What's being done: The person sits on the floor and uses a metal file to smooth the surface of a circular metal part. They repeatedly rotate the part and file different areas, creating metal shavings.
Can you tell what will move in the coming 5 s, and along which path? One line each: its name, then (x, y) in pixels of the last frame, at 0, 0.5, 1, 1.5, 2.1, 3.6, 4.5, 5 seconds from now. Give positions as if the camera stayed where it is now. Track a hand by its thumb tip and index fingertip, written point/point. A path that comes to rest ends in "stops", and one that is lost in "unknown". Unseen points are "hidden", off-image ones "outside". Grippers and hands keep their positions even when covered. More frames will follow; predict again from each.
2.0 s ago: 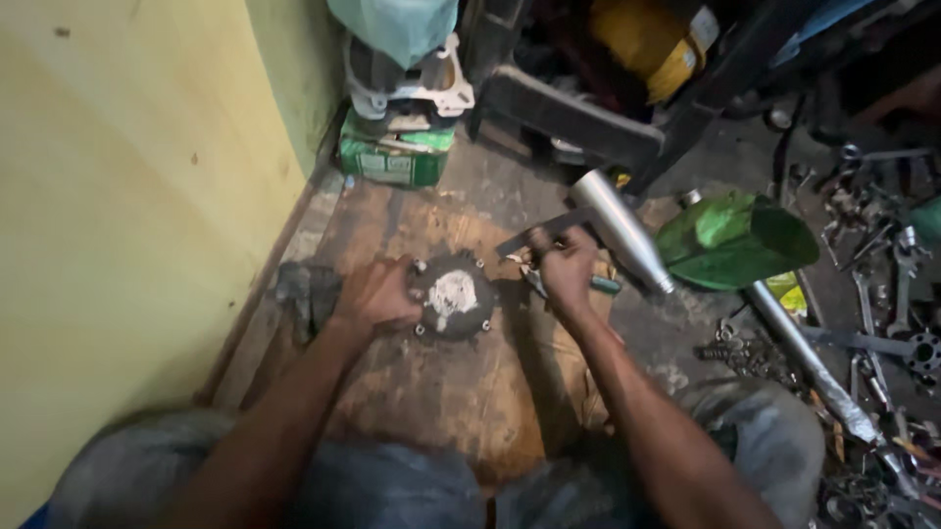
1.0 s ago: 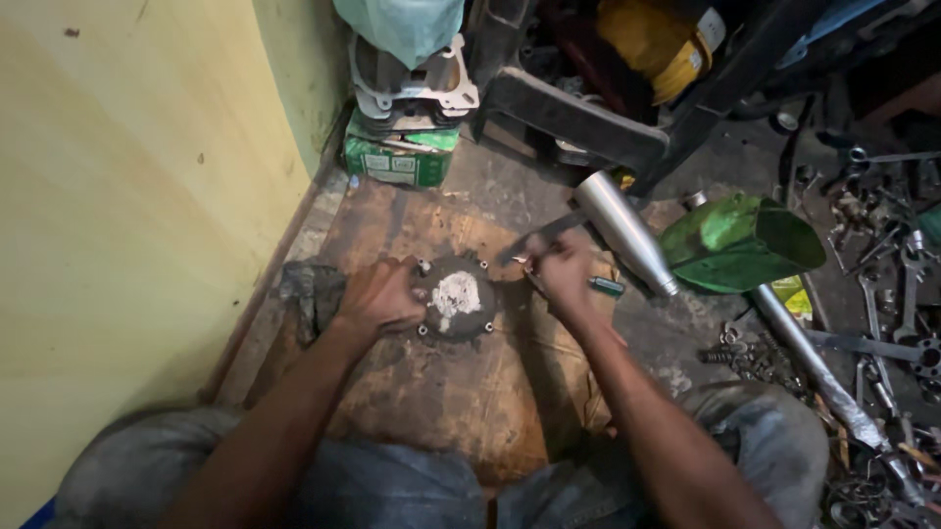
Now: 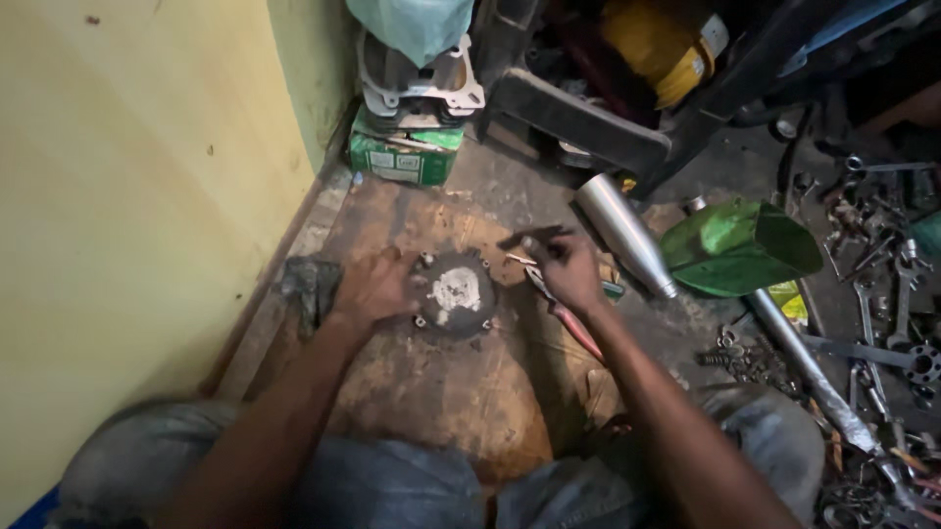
round grimy metal engine cover: (456, 292) (459, 284) (454, 285) (457, 284) (455, 281) (443, 279) stops
flat metal file: (532, 238) (509, 276) (488, 315) (478, 307) (488, 298) (454, 275) (463, 260) (451, 256)
left hand: (419, 297)/(416, 260) (420, 305)/(417, 266) (420, 280)/(394, 238) (410, 274)/(396, 248) (448, 259)/(431, 227) (421, 242)/(419, 241) (421, 243)/(419, 243) (418, 229)/(412, 244)
right hand: (528, 250)/(530, 259) (515, 297)/(509, 276) (517, 350)/(485, 308) (498, 339)/(476, 297) (522, 317)/(473, 293) (465, 289)/(473, 287) (468, 268)/(467, 265) (466, 275)/(466, 273)

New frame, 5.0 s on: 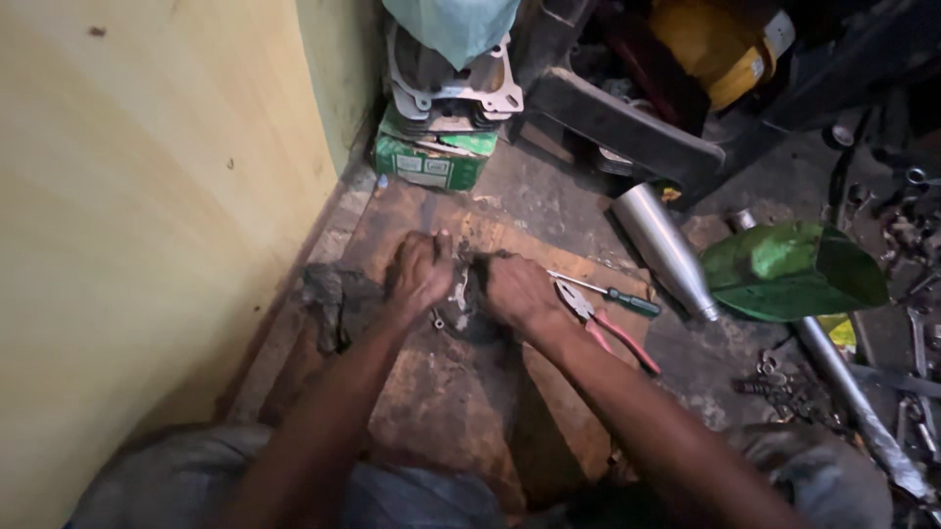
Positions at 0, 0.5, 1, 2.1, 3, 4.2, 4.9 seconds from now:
round grimy metal engine cover: (465, 289) (464, 292) (462, 291) (479, 294) (500, 288) (494, 279) (489, 286)
flat metal file: (481, 264) (467, 274) (465, 274) (504, 262) (530, 295) (509, 283) (498, 283)
left hand: (446, 234)/(439, 249) (441, 228)/(438, 238) (445, 226)/(444, 235) (459, 234)/(442, 247) (506, 296)/(469, 224) (482, 282)/(468, 238) (478, 282)/(463, 240)
right hand: (496, 285)/(496, 282) (477, 285)/(471, 267) (471, 279)/(465, 265) (513, 273)/(506, 257) (531, 309)/(525, 285) (523, 306)/(511, 271) (516, 287)/(494, 281)

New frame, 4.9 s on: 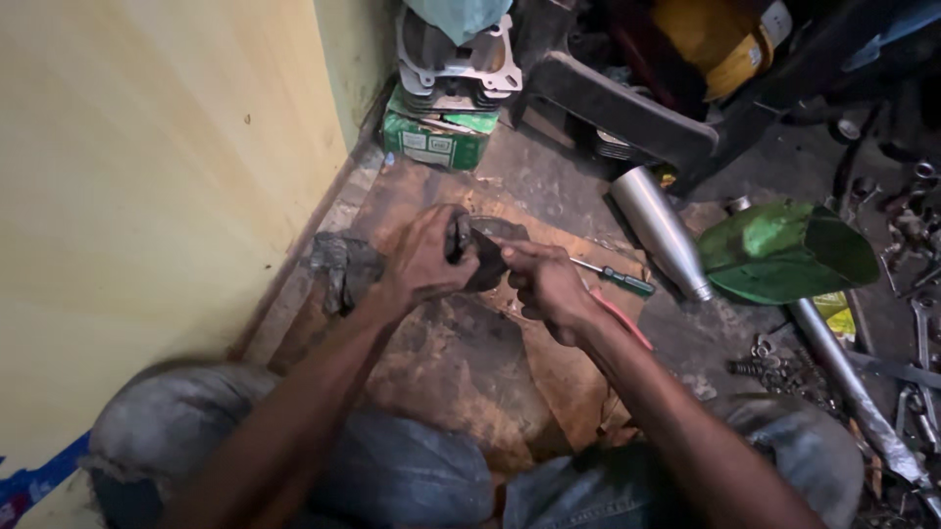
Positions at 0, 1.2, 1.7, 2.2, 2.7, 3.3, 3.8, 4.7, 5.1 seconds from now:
round grimy metal engine cover: (482, 251) (483, 249) (480, 251) (484, 249) (485, 247) (496, 245) (498, 236) (503, 242) (506, 249)
flat metal file: (490, 247) (495, 244) (495, 248) (492, 246) (490, 237) (524, 230) (492, 243) (523, 254) (523, 256)
left hand: (471, 246)/(459, 207) (461, 240)/(458, 207) (462, 243)/(458, 208) (465, 240)/(458, 208) (471, 245)/(460, 210) (478, 247)/(467, 216) (485, 247)/(468, 213) (501, 269)/(474, 214) (493, 257)/(475, 221)
right hand: (506, 250)/(487, 245) (512, 263)/(494, 259) (512, 265)/(494, 257) (505, 261)/(494, 256) (505, 266)/(494, 227) (526, 251)/(526, 235) (507, 252)/(504, 253) (523, 262)/(523, 254) (527, 256)/(533, 261)

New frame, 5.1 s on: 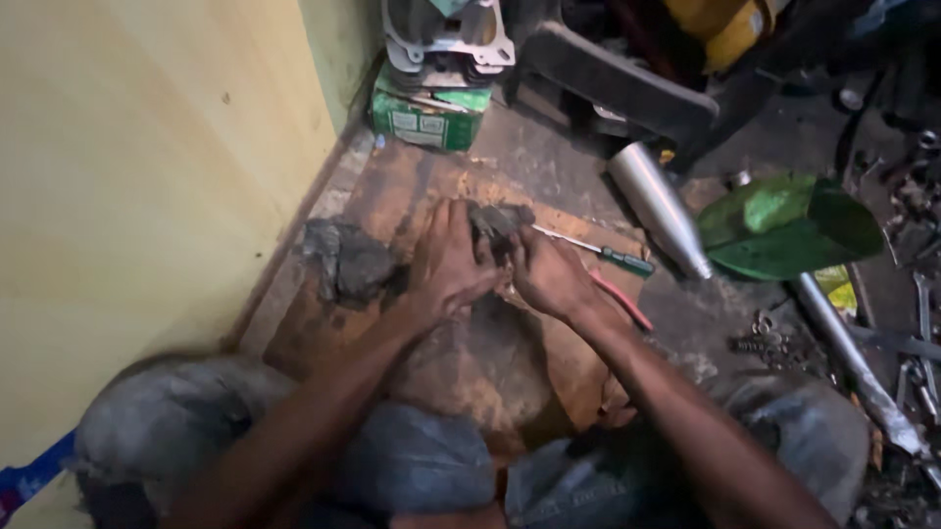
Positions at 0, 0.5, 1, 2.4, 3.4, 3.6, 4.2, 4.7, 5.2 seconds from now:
round grimy metal engine cover: (496, 231) (491, 227) (491, 225) (480, 229) (477, 239) (479, 232) stops
flat metal file: (513, 238) (516, 220) (492, 221) (502, 228) (502, 240) (492, 233) (483, 242) (483, 239) (484, 216)
left hand: (482, 240)/(464, 202) (479, 241)/(462, 200) (480, 238)/(463, 203) (459, 222)/(449, 194) (459, 234)/(457, 200) (460, 231)/(454, 202) (452, 229)/(449, 197) (456, 230)/(449, 196) (462, 233)/(460, 195)
right hand: (517, 238)/(524, 243) (519, 235)/(521, 242) (516, 238)/(513, 222) (511, 237)/(522, 237) (509, 246)/(516, 258) (501, 246)/(510, 263) (494, 249)/(503, 256) (508, 269)/(508, 257) (495, 229)/(504, 236)

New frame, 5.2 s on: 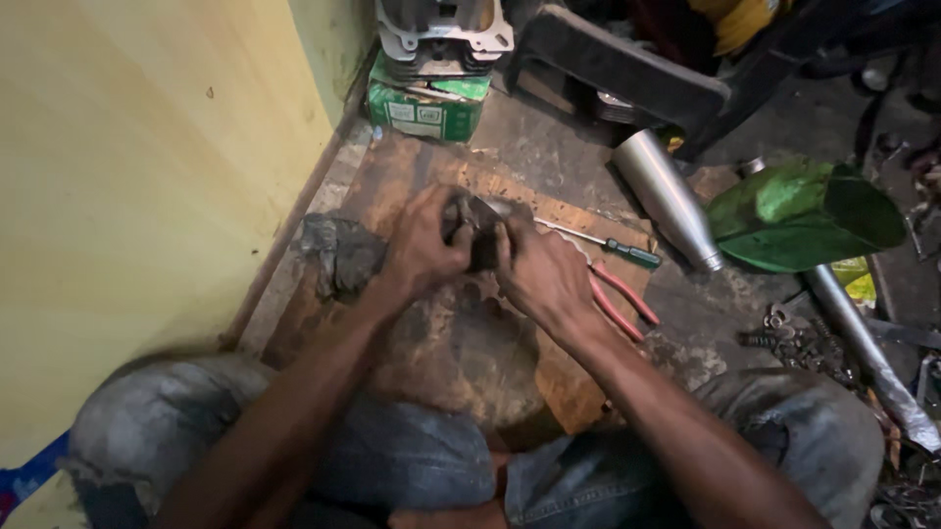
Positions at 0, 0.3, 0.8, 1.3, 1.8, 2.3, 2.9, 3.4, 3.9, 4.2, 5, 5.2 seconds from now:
round grimy metal engine cover: (479, 229) (484, 226) (485, 228) (487, 230) (492, 230) (479, 215) (460, 248) (464, 259) (464, 258) (462, 259) (462, 245) (459, 245)
flat metal file: (487, 215) (491, 229) (495, 230) (503, 225) (529, 217) (482, 227) (491, 247) (487, 248) (488, 241) (497, 260) (499, 251) (491, 232)
left hand: (465, 232)/(463, 193) (464, 228)/(460, 193) (466, 230)/(465, 195) (467, 231)/(464, 197) (471, 232)/(463, 197) (464, 220)/(444, 188) (427, 211)/(421, 220) (435, 201)/(426, 228) (433, 194)/(427, 227) (422, 198)/(420, 230) (429, 221)/(424, 241) (429, 221)/(423, 241)
right hand: (498, 228)/(509, 234) (499, 241)/(510, 239) (494, 241)/(509, 249) (509, 247)/(508, 231) (538, 232)/(549, 236) (504, 250)/(512, 247) (502, 265)/(497, 239) (501, 262)/(495, 240) (501, 262)/(496, 243) (506, 271)/(504, 256) (505, 266)/(502, 255) (502, 255)/(497, 244)

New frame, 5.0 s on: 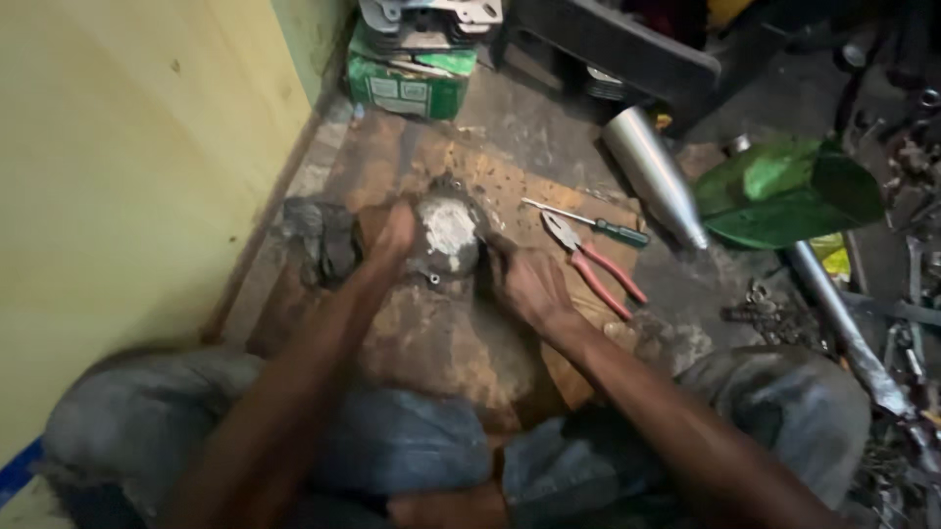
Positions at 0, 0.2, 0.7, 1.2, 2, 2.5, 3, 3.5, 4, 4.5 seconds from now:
flat metal file: (487, 238) (478, 218) (488, 256) (481, 226) (478, 238) (493, 241) (481, 224) (495, 241) (504, 252) (493, 247)
right hand: (492, 253)/(489, 242) (489, 242)/(484, 230) (498, 263)/(493, 252) (488, 243)/(485, 229) (487, 252)/(480, 238) (498, 253)/(496, 240) (487, 232)/(483, 221) (501, 251)/(496, 240) (504, 261)/(499, 251) (495, 256)/(493, 239)

